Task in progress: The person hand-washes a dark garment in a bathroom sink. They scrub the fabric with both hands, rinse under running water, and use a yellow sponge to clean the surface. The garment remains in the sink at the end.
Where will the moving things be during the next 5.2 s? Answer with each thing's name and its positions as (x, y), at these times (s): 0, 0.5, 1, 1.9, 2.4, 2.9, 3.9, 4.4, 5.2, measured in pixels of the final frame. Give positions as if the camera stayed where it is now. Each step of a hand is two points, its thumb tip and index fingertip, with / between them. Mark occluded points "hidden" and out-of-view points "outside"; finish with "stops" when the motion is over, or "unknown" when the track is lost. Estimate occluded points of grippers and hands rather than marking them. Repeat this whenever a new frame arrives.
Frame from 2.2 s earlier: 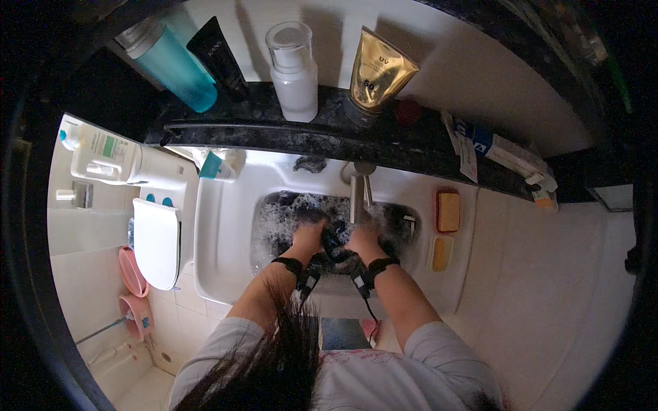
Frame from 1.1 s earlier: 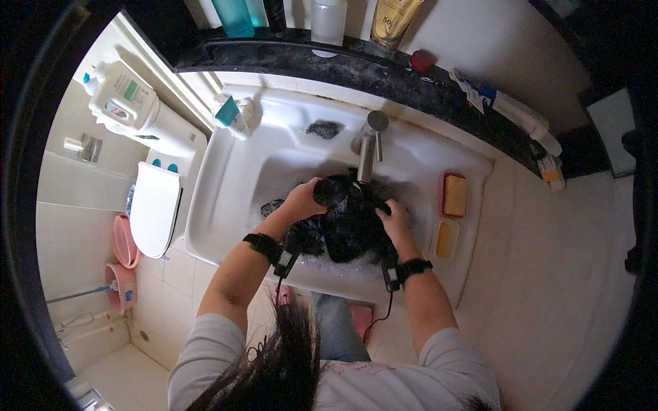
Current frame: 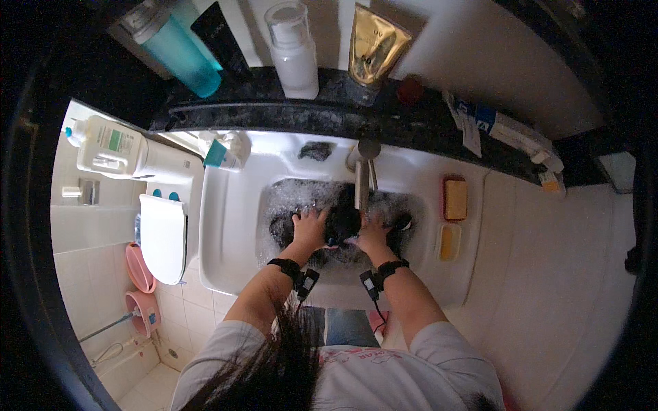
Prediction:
black garment with white stripes: (339, 223) (338, 215) (340, 236) (340, 222) (339, 234) (339, 232) (342, 222) (339, 241) (342, 228)
left hand: (333, 247)/(328, 204) (332, 229)/(328, 197) (324, 277)/(329, 248) (320, 223)/(311, 209) (321, 235)/(315, 213) (330, 262)/(324, 241) (329, 225)/(322, 198) (329, 277)/(338, 254) (316, 217)/(315, 213)
right hand: (348, 242)/(363, 208) (361, 228)/(367, 203) (355, 239)/(379, 215) (351, 231)/(358, 210) (350, 238)/(372, 215) (352, 248)/(380, 210) (359, 222)/(371, 198) (357, 246)/(384, 212) (359, 223)/(369, 212)

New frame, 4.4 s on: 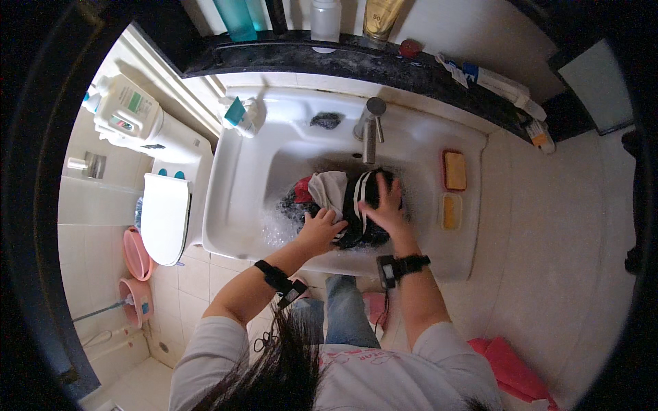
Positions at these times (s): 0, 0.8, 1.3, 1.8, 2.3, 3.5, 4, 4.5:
left hand: (333, 244)/(343, 220) (320, 194)/(319, 192) (328, 191)/(325, 181) (323, 226)/(322, 185) (331, 199)/(331, 180) (338, 232)/(338, 194) (342, 200)/(331, 170) (330, 199)/(326, 184)
right hand: (362, 212)/(388, 181) (363, 198)/(372, 189) (364, 189)/(373, 184) (375, 212)/(405, 185) (364, 209)/(371, 183) (379, 203)/(402, 173) (372, 209)/(375, 182) (367, 189)/(376, 176)

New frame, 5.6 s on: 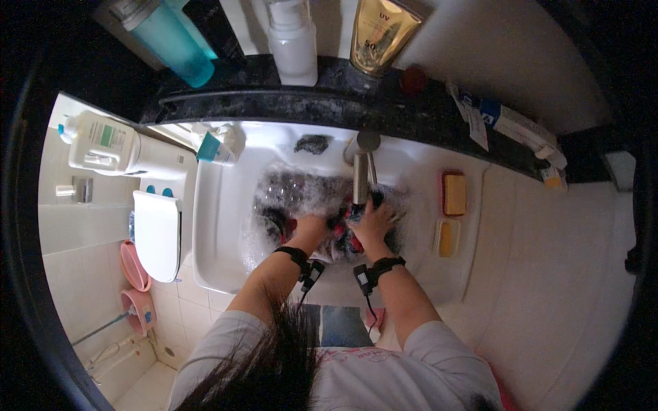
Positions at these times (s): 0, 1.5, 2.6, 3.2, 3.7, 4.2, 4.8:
left hand: (332, 234)/(326, 216) (333, 251)/(339, 214) (321, 228)/(325, 211) (327, 245)/(314, 193) (317, 225)/(311, 222) (314, 220)/(309, 200) (331, 270)/(330, 240)
right hand: (350, 223)/(372, 196) (351, 232)/(384, 199) (368, 224)/(384, 209) (354, 245)/(378, 205) (363, 215)/(370, 204) (359, 225)/(374, 213) (357, 241)/(380, 207)

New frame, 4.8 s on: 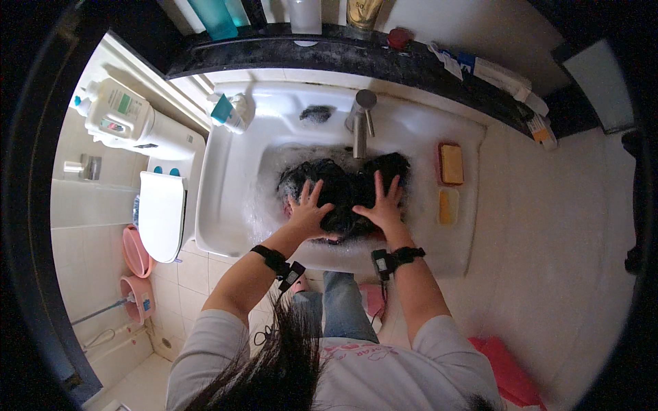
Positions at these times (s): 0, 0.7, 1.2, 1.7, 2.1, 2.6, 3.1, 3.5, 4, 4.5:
black garment with white stripes: (344, 195) (341, 193) (343, 189) (332, 195) (318, 188) (319, 182) (335, 196) (340, 193) stops
left hand: (332, 237)/(332, 207) (330, 206)/(329, 201) (315, 200)/(311, 196) (305, 182)/(317, 171) (242, 126)/(268, 106) (261, 128)/(277, 115) (317, 223)/(322, 175) (327, 217)/(337, 186) (322, 211)/(321, 195) (314, 248)/(321, 215)
right hand: (357, 208)/(380, 174) (363, 204)/(368, 198) (375, 213)/(378, 181) (324, 223)/(356, 176) (359, 190)/(370, 174) (361, 176)/(376, 166) (349, 224)/(351, 185) (354, 213)/(354, 189) (349, 213)/(357, 193) (385, 182)/(396, 185)

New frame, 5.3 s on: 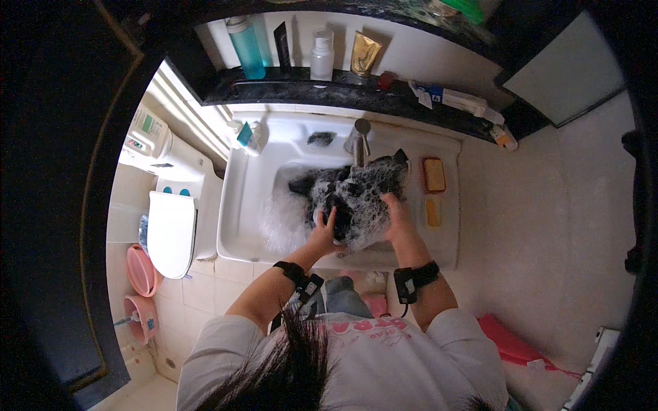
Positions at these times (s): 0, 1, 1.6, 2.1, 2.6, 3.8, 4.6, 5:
black garment with white stripes: (352, 200) (348, 200) (331, 208) (333, 203) (343, 203) (344, 201) (351, 185) (338, 175)
left hand: (345, 249)/(335, 207) (324, 211)/(331, 206) (302, 221)/(319, 224) (352, 231)/(339, 210) (328, 197)/(341, 187) (304, 200)/(300, 196) (348, 188)/(344, 150) (308, 152)/(297, 121)
right hand: (384, 191)/(377, 193) (325, 201)/(343, 180) (358, 217)/(352, 199) (333, 208)/(339, 188) (358, 221)/(378, 191) (382, 203)/(395, 186) (363, 219)/(372, 190) (382, 187)/(388, 168)

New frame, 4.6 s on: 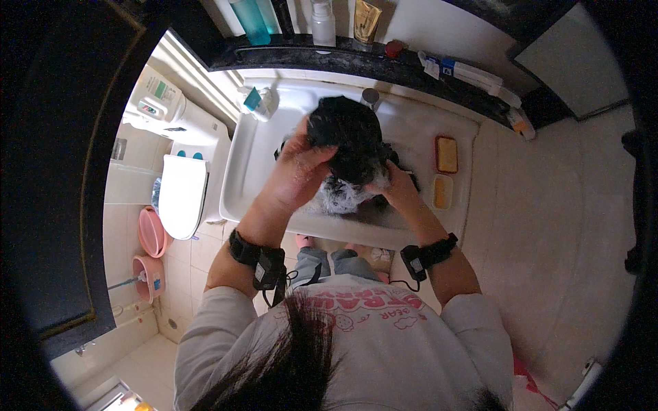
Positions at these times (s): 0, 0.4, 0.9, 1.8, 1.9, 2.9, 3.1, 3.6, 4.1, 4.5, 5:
black garment with white stripes: (347, 152) (333, 140) (344, 175) (337, 152) (336, 150) (273, 141) (278, 147) (286, 159) (333, 163) (336, 172) (328, 189)
left hand: (335, 151)/(335, 112) (294, 112)/(288, 83) (331, 208)/(333, 195) (293, 125)/(290, 114) (290, 119)/(285, 108) (149, 120)/(141, 93) (176, 119)/(184, 97) (196, 151)/(197, 115) (218, 133)/(213, 129) (280, 147)/(281, 128) (328, 175)/(327, 157)
right hand: (362, 190)/(375, 161) (384, 158)/(392, 139) (364, 199)/(370, 172) (336, 206)/(347, 184) (335, 204)/(346, 182) (367, 192)/(379, 184) (368, 191)/(380, 186) (350, 177)/(348, 160) (431, 128)/(432, 118) (408, 143)/(411, 131) (328, 177)/(341, 145)

